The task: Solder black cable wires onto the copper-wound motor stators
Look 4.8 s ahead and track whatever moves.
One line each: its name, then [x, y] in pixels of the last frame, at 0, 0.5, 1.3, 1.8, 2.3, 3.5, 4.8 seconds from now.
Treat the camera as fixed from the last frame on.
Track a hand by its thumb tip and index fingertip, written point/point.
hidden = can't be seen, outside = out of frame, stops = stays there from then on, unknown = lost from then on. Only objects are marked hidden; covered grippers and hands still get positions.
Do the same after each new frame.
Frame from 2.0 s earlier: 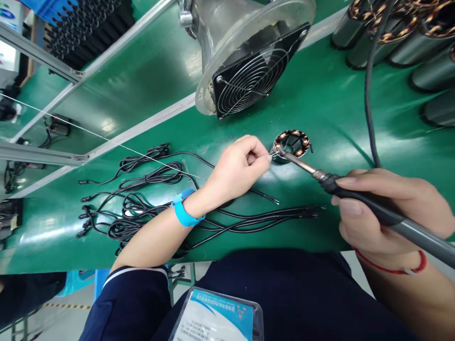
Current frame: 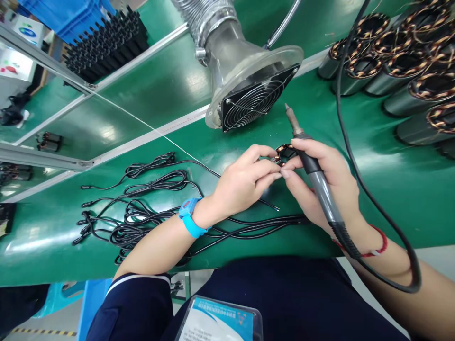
soldering iron: [313, 170] [311, 169] [345, 207] [339, 207] [340, 205] [305, 173] [321, 166]
copper-wound motor stator: [286, 154] [282, 158] [288, 158] [288, 158] [288, 158] [283, 178] [243, 157]
black power cable: [162, 182] [162, 184] [170, 183] [174, 181] [174, 181] [169, 181] [146, 185]
thin solder wire: [164, 136] [153, 152] [163, 155] [165, 156] [165, 155] [146, 164] [133, 151]
left hand: [277, 171]/[279, 174] [260, 170]/[262, 174] [263, 169]/[264, 174] [263, 168]/[265, 173] [264, 169]/[265, 173] [264, 166]/[256, 169] [222, 145]/[225, 150]
right hand: [281, 170]/[288, 140] [284, 168]/[283, 144] [320, 202]/[325, 197] [322, 208]/[315, 198] [322, 205]/[318, 192] [281, 177]/[275, 149] [292, 165]/[293, 138]

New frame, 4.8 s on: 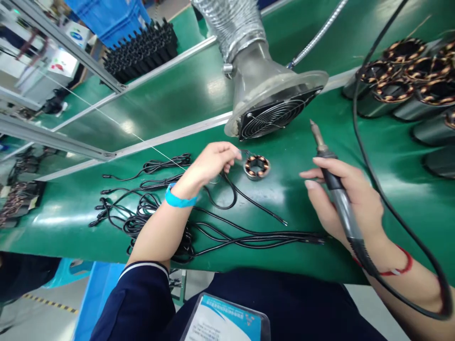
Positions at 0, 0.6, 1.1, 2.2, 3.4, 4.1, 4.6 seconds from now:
soldering iron: [336, 188] [335, 191] outside [327, 194] [312, 190] [325, 185] [314, 192]
copper-wound motor stator: [257, 168] [223, 144] stops
copper-wound motor stator: hidden hidden hidden [297, 187] [287, 187] [296, 181] [290, 188]
black power cable: [164, 183] [154, 186] [173, 182] stops
thin solder wire: [156, 151] [149, 142] [165, 154] [166, 157] [164, 160] [173, 152] [189, 144]
left hand: [237, 153]/[240, 158] [224, 171]/[221, 175] [275, 201]/[263, 207] [271, 187]/[277, 170] [276, 186]/[264, 189] [275, 192]/[275, 189] [274, 188]/[277, 197]
right hand: [305, 181]/[310, 156] [307, 183]/[301, 164] outside [310, 189]/[298, 168] [281, 197]/[286, 174] [289, 191]/[302, 165] [284, 196]/[289, 172]

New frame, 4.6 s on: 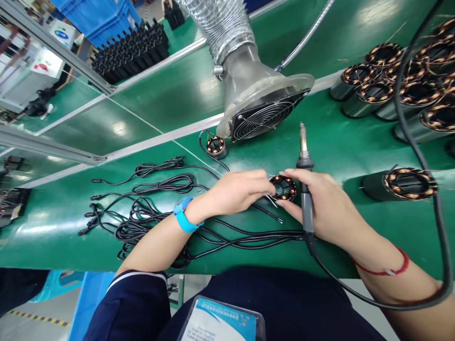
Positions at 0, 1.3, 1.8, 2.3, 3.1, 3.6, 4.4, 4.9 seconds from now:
soldering iron: [306, 191] [345, 191] [339, 192] [328, 195] [340, 203] [347, 208] [330, 186] [320, 181]
copper-wound motor stator: [282, 189] [289, 175] stops
thin solder wire: [181, 147] [160, 158] [160, 160] [166, 154] [162, 166] [167, 167] [165, 164] [160, 165]
left hand: [267, 189]/[270, 198] [278, 200]/[265, 201] [280, 183]/[275, 196] [292, 202]/[277, 220] [273, 176]/[265, 184] [273, 174]/[264, 183] [273, 173]/[266, 182] [265, 173]/[264, 174]
right hand: [277, 196]/[281, 172] [299, 195]/[315, 162] [294, 189]/[310, 160] [281, 199]/[299, 171] unknown

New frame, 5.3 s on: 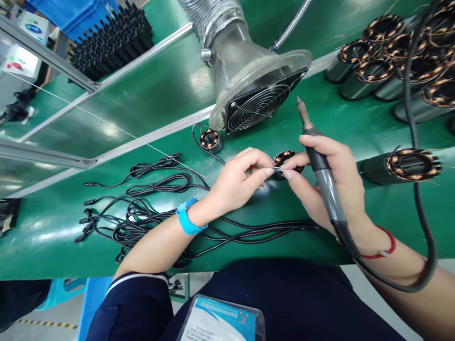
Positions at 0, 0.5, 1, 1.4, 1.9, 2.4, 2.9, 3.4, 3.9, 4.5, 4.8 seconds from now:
soldering iron: [321, 169] [309, 171] [309, 159] [348, 181] [336, 202] [337, 190] [338, 174] [318, 180] [308, 172] [318, 170] [312, 166]
left hand: [274, 169]/[269, 174] [261, 170]/[260, 175] [260, 168]/[258, 172] [263, 169]/[261, 174] [264, 169]/[262, 173] [263, 169]/[261, 171] [264, 168]/[262, 172] [264, 167]/[263, 171] [269, 167]/[270, 173] [262, 172]/[265, 178] [262, 171]/[263, 176]
right hand: [283, 170]/[294, 137] [281, 172]/[279, 146] [281, 162]/[285, 136] [312, 182]/[320, 153] [313, 198]/[312, 187] unknown

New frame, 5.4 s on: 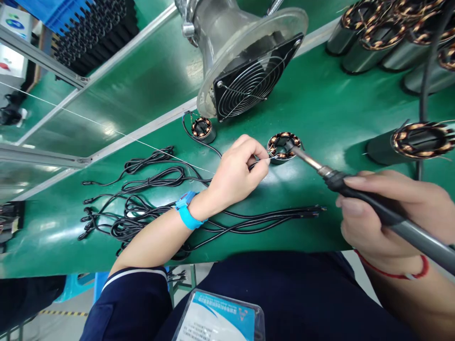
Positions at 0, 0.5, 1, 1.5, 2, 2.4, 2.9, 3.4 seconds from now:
soldering iron: [363, 196] [352, 200] [342, 186] [313, 156] [301, 159] [300, 160] [305, 156] [357, 162]
copper-wound motor stator: [283, 148] [283, 148] [283, 148] [282, 148] [279, 159] [281, 160] [275, 160] [223, 150]
black power cable: [148, 160] [152, 160] [152, 159] [149, 160] [143, 160] [146, 160] [138, 161] [133, 165]
thin solder wire: [149, 146] [154, 146] [154, 147] [150, 146] [132, 162] [137, 156] [139, 157] [98, 154]
left hand: [261, 160]/[263, 165] [261, 159]/[262, 164] [261, 159]/[262, 164] [262, 159]/[262, 160] [257, 152]/[252, 159] [272, 156]/[263, 162] [259, 157]/[257, 169] [220, 138]/[206, 132]
right hand: [330, 190]/[335, 175] [329, 196]/[325, 187] [307, 186]/[321, 160] [290, 157]/[280, 128] [277, 163]/[269, 136] [274, 165]/[269, 138] [281, 156]/[277, 130] [308, 157]/[314, 119]

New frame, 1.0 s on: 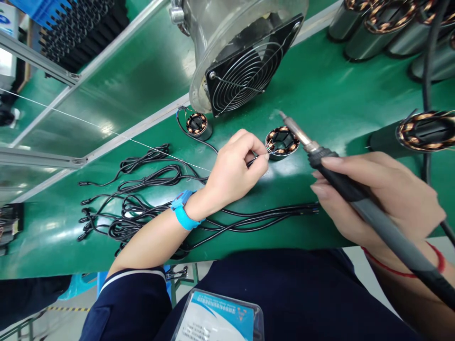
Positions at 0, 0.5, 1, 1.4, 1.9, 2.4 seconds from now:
soldering iron: [345, 183] [313, 151] [301, 154] [299, 156] [305, 151] [362, 157]
copper-wound motor stator: [282, 143] [281, 143] [278, 154] [280, 156] [273, 156] [219, 147]
black power cable: [144, 158] [141, 159] [135, 159] [137, 159] [130, 161] [126, 165]
thin solder wire: [146, 145] [142, 145] [123, 161] [128, 156] [131, 156] [88, 154]
left hand: [258, 155]/[260, 160] [260, 156]/[260, 156] [254, 148]/[249, 156] [270, 151]/[260, 159] [256, 153]/[255, 166] [216, 135]/[202, 128]
right hand: [307, 183]/[322, 156] [289, 153]/[278, 122] [275, 159]/[266, 130] [272, 162]/[267, 133] [279, 152]/[275, 123] [308, 152]/[314, 111]

